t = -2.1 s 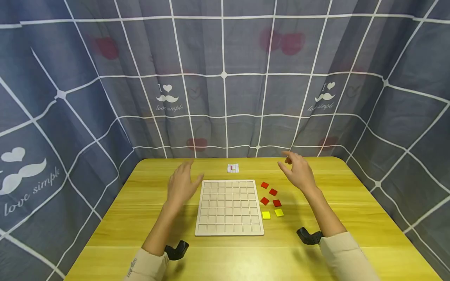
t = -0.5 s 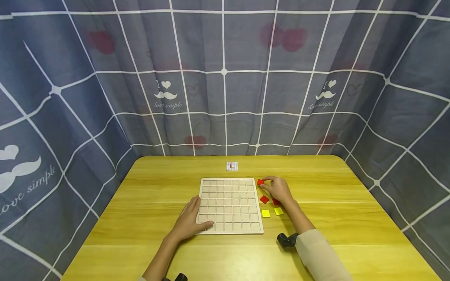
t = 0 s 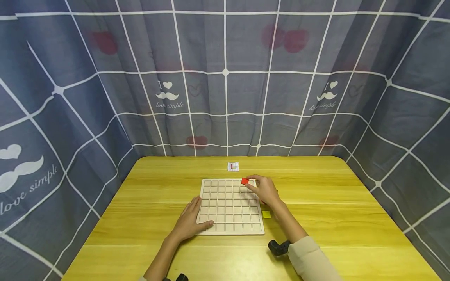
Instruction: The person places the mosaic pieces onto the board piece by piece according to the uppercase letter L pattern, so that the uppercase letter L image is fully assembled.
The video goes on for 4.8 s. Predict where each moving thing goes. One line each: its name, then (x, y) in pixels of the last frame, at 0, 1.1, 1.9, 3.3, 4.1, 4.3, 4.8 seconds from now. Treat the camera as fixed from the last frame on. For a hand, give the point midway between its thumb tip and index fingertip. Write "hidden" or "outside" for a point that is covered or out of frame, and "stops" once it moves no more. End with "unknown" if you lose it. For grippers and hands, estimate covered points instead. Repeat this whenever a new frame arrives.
red square mosaic tile: (245, 181) (222, 189) stops
red square mosaic tile: (273, 191) (273, 191) (273, 191) (273, 191) (267, 190) (257, 192) (234, 194)
right hand: (244, 183) (220, 190) (220, 190) (274, 190) (267, 192) (257, 194) (233, 196)

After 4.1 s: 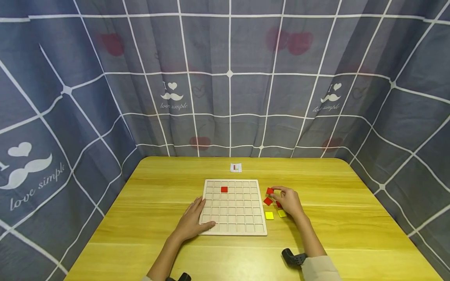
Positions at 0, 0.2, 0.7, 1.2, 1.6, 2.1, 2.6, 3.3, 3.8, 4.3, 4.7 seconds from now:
red square mosaic tile: (270, 191) (260, 192) (237, 195) (225, 194) stops
red square mosaic tile: (268, 201) (268, 201) (268, 201) (268, 201) (268, 201) (268, 201) (268, 201) (268, 201) (268, 200) (257, 198) (236, 204)
right hand: (270, 193) (260, 195) (236, 197) (224, 195) (223, 196) (227, 196) (255, 194) (268, 204) (269, 203) (256, 200) (236, 206)

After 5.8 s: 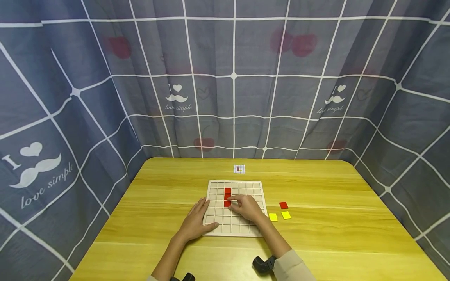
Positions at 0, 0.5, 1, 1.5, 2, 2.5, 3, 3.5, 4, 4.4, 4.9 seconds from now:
red square mosaic tile: (283, 205) (283, 205) (283, 205) (283, 205) (283, 205) (267, 201) (240, 211) (227, 211) stops
right hand: (226, 205) (246, 203) (278, 198) (285, 205) (285, 206) (268, 204) (240, 214) (227, 213) (226, 214) (230, 214) (251, 211)

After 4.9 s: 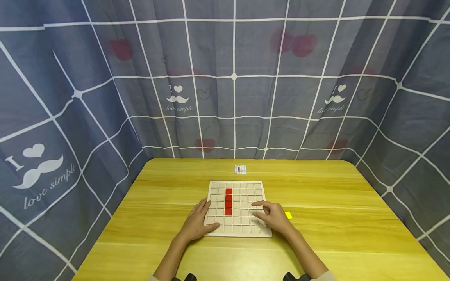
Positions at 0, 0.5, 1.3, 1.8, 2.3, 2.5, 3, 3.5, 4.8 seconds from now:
yellow square mosaic tile: (274, 217) (274, 217) (274, 214) (262, 210) (244, 213) (239, 212) stops
right hand: (252, 212) (274, 213) (274, 217) (262, 214) (244, 216) (239, 215) (236, 214) (236, 214) (288, 213)

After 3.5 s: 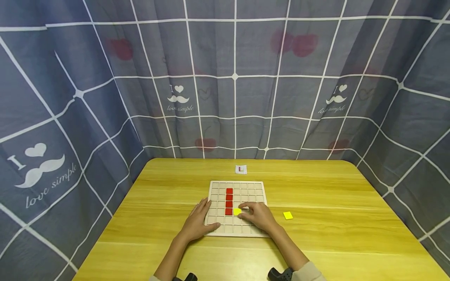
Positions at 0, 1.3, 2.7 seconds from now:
yellow square mosaic tile: (288, 215) (288, 215) (258, 210)
right hand: (237, 214) (289, 213) (258, 214)

